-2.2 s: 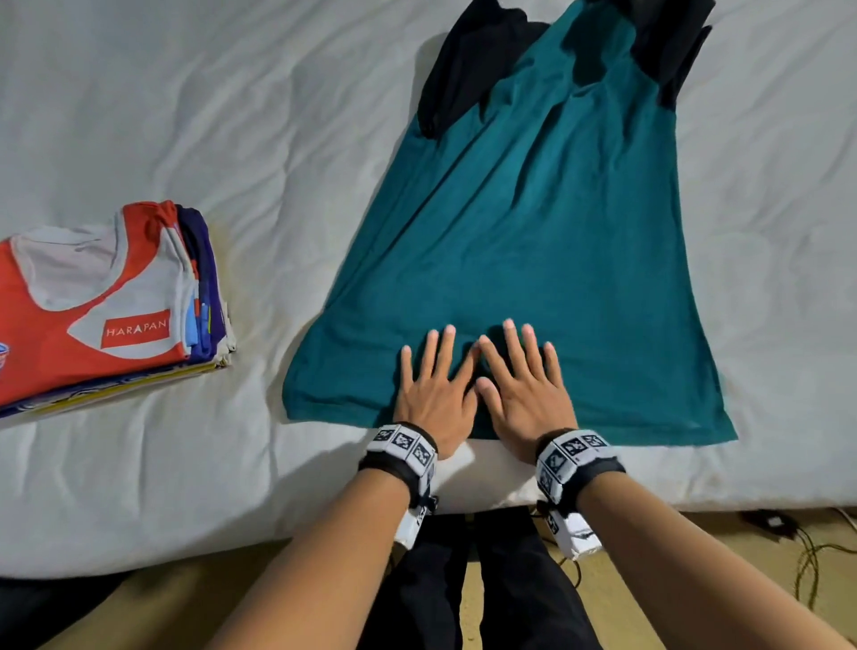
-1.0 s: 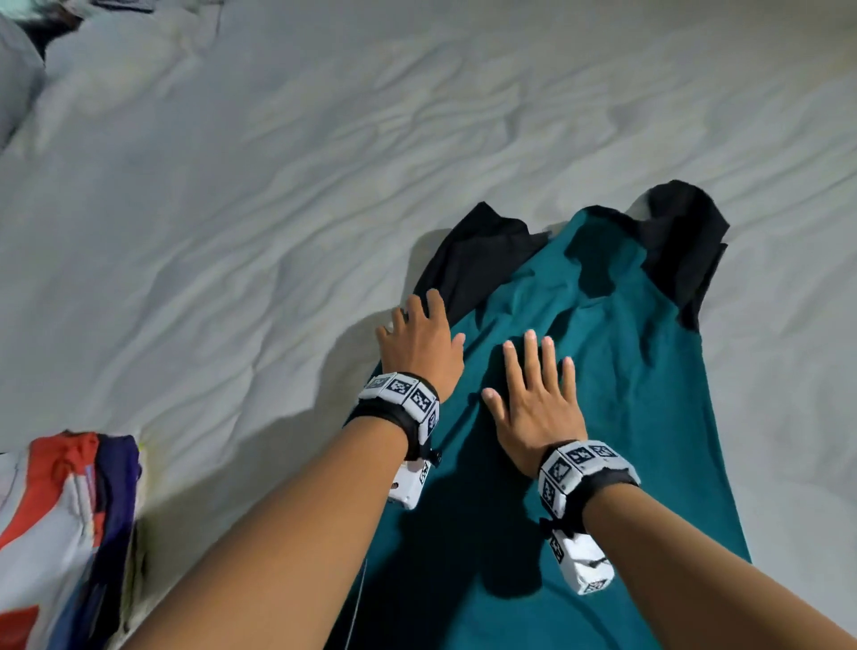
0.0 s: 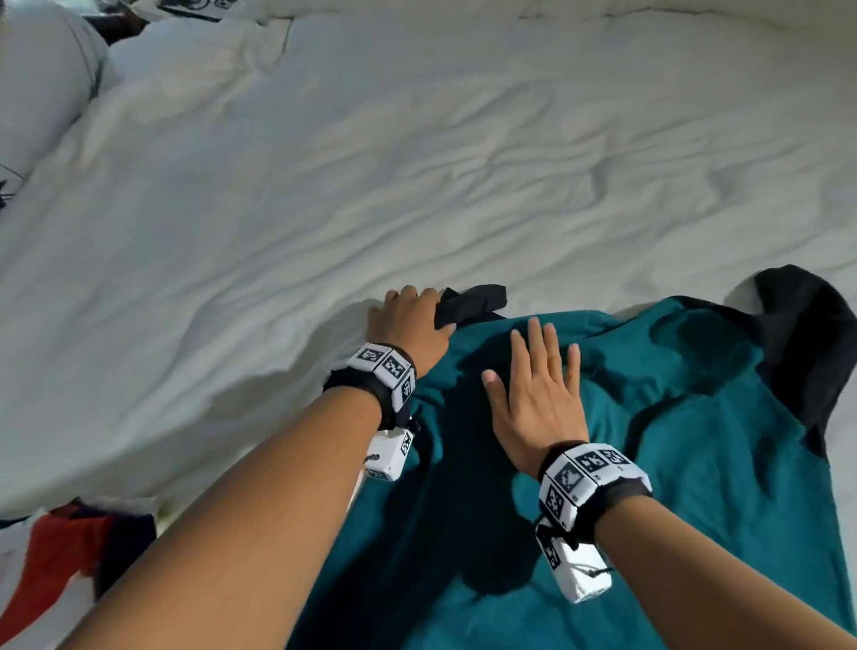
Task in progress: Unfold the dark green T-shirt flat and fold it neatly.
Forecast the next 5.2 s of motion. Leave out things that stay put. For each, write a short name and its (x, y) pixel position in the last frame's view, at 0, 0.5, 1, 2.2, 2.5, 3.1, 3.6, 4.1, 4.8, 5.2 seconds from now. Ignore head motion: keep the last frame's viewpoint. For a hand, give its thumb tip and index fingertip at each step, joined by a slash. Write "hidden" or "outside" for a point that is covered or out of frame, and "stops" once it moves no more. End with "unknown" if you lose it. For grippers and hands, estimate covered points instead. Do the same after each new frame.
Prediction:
dark green T-shirt with black sleeves: (596, 529) (573, 531) (575, 522) (568, 521) (605, 535) (588, 546) (603, 531) (623, 522) (594, 522) (602, 511)
left hand: (455, 320)/(435, 300) (348, 310)/(344, 313) (353, 306)/(322, 256) (693, 419)/(671, 363) (693, 420)/(667, 364) (702, 416)/(665, 370) (698, 327)/(677, 317) (753, 283)/(723, 283) (773, 381)/(743, 358) (731, 284)/(704, 300)
right hand: (492, 369)/(518, 330) (448, 315)/(466, 316) (498, 277)/(499, 253) (802, 342)/(849, 346) outside outside outside outside outside outside

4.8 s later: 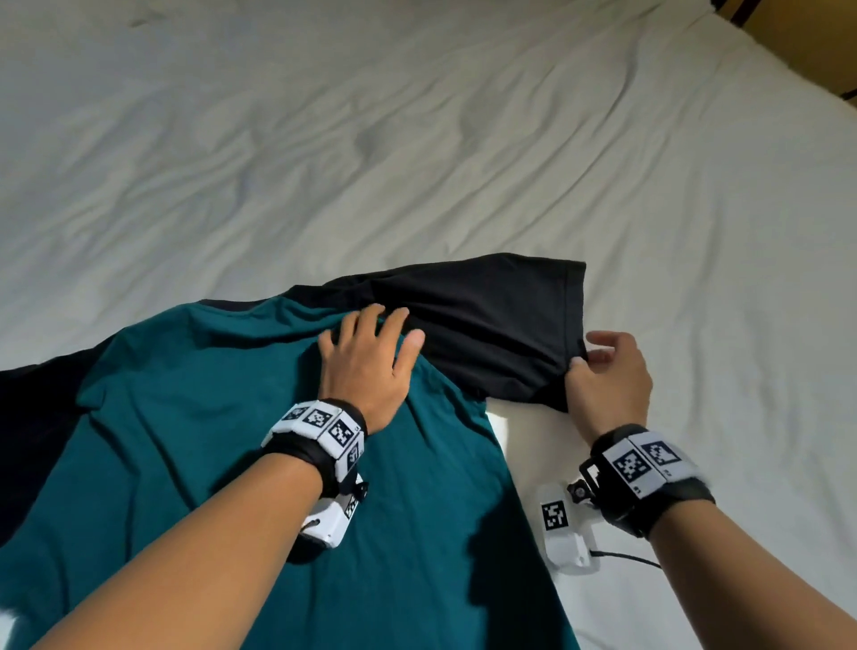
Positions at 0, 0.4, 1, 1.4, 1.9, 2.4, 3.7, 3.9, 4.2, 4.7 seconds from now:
dark green T-shirt with black sleeves: (295, 556) (289, 545) (289, 556) (298, 586) (298, 586) (298, 586) outside outside outside outside
left hand: (414, 336)/(407, 317) (355, 255)/(352, 276) (433, 374)/(414, 323) (436, 368)/(409, 316) (402, 427)/(380, 374) outside outside outside outside outside
right hand: (581, 355)/(590, 335) (574, 267)/(579, 281) (572, 295)/(592, 281) (451, 344)/(451, 296) (471, 433)/(508, 379) outside outside outside outside outside

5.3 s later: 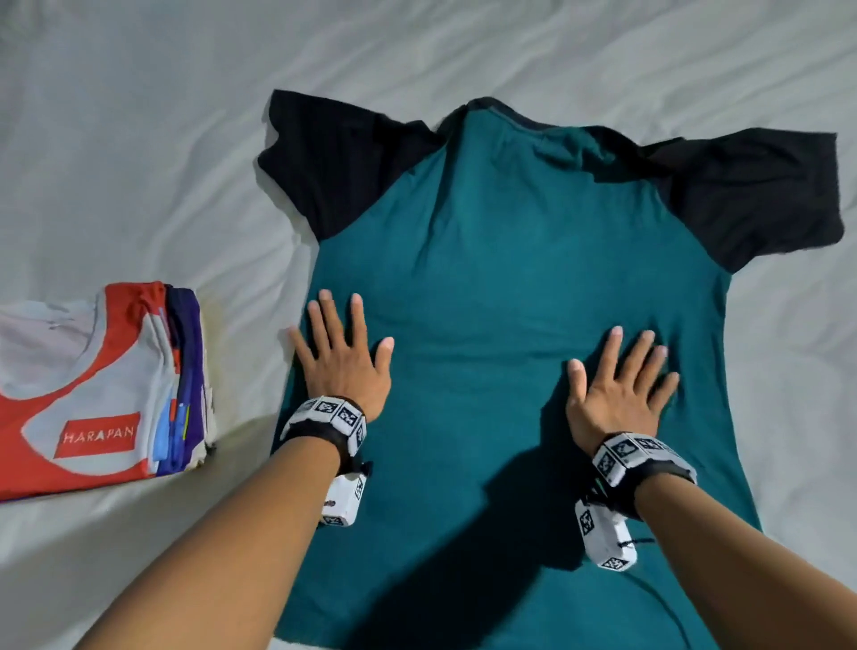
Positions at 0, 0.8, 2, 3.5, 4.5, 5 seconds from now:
dark green T-shirt with black sleeves: (516, 355) (520, 312) (531, 292) (513, 299) (504, 306) (494, 314)
left hand: (384, 337)/(350, 297) (439, 128)/(421, 139) (527, 143)/(531, 130) (598, 184)/(593, 135) (597, 185)/(594, 137) (591, 189)/(589, 141)
right hand: (579, 361)/(619, 335) (596, 115)/(610, 141) (632, 90)/(617, 122) outside/(842, 204) (837, 218)/(846, 231) (687, 202)/(687, 169)

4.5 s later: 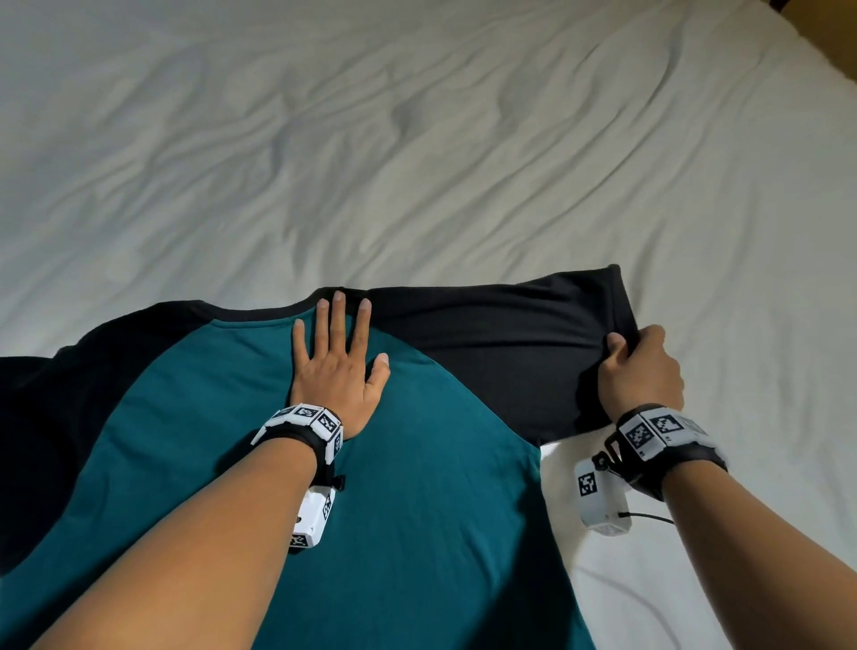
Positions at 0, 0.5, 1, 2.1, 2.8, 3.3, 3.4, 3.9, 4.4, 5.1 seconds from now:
dark green T-shirt with black sleeves: (295, 563) (297, 560) (297, 560) (315, 555) (237, 592) (325, 563) stops
left hand: (379, 355)/(358, 303) (378, 357)/(357, 305) (378, 355)/(357, 304) outside outside (30, 502)/(30, 444) (17, 497)/(2, 441) (78, 476)/(58, 415) (78, 570)/(68, 508) (322, 619)/(311, 536)
right hand: (624, 337)/(639, 348) (473, 359)/(466, 314) (487, 366)/(496, 317) (134, 471)/(193, 408) (136, 470)/(193, 407) (137, 470)/(192, 408) (132, 471)/(190, 408) (141, 469)/(192, 408) (160, 471)/(189, 413) (370, 568)/(378, 498)

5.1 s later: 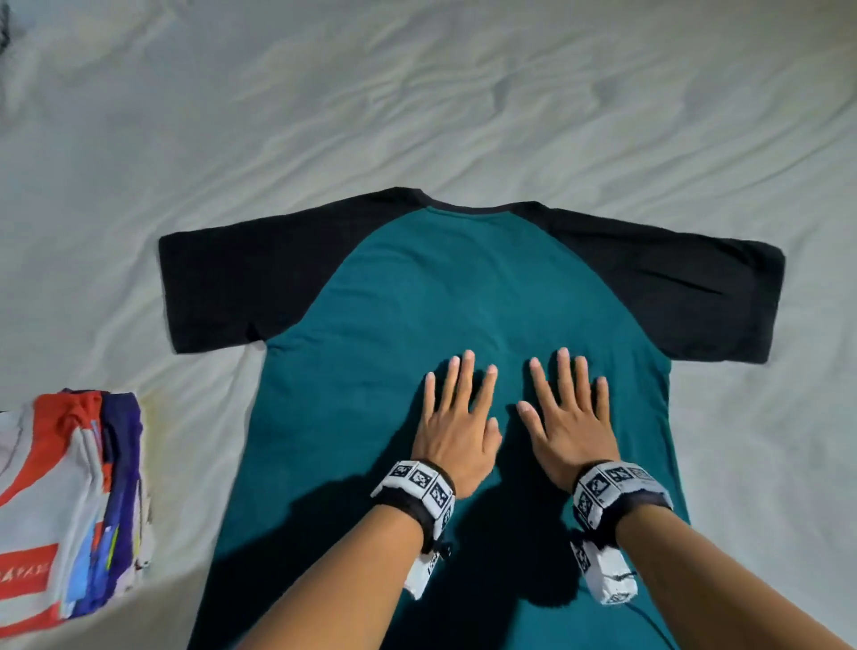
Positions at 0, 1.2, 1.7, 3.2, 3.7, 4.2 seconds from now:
dark green T-shirt with black sleeves: (466, 429) (443, 415) (414, 407) (413, 450) (413, 450) (406, 439)
left hand: (489, 423)/(486, 370) (591, 365)/(589, 371) (489, 378)/(488, 369) (492, 614)/outside outside (510, 521)/(488, 523)
right hand: (529, 400)/(542, 357) (633, 216)/(638, 225) (502, 234)/(512, 229) outside (565, 647)/(579, 619) (529, 617)/(563, 551)

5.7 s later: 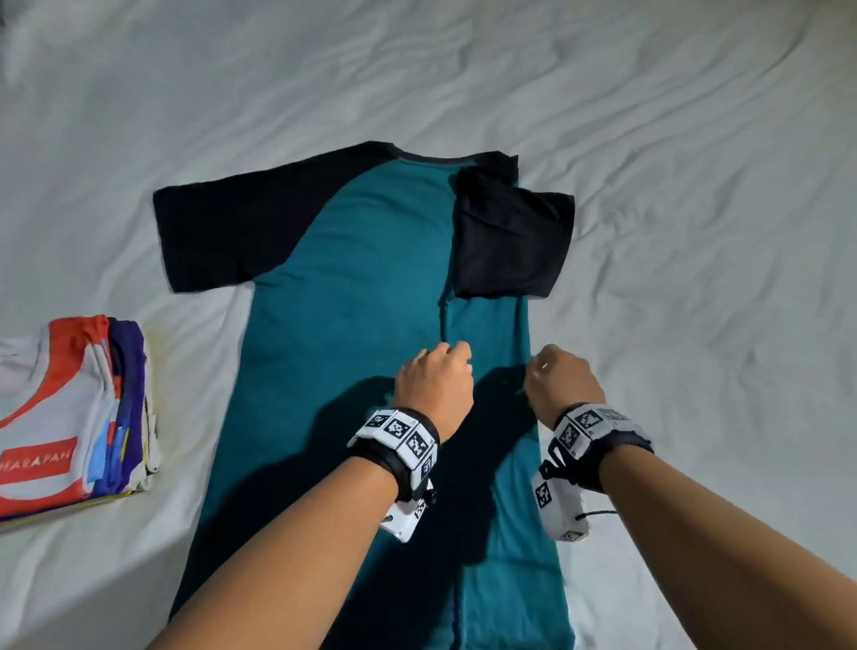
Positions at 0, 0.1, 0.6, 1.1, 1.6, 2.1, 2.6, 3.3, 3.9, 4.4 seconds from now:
dark green T-shirt with black sleeves: (382, 369) (382, 369) (386, 343) (392, 335) (390, 349) stops
left hand: (464, 367)/(465, 363) (484, 338)/(484, 336) (547, 287)/(545, 282) (445, 248)/(452, 255) (412, 310)/(402, 301) (414, 321)/(401, 311) (436, 291)/(414, 259) (432, 299)/(410, 267) stops
right hand: (539, 364)/(539, 373) (549, 326)/(548, 334) (563, 208)/(583, 204) (541, 232)/(553, 222) (522, 307)/(520, 299) (534, 322)/(531, 310) (508, 205)/(524, 213) (449, 316)/(441, 277) (490, 219)/(490, 186) (463, 312)/(474, 276)

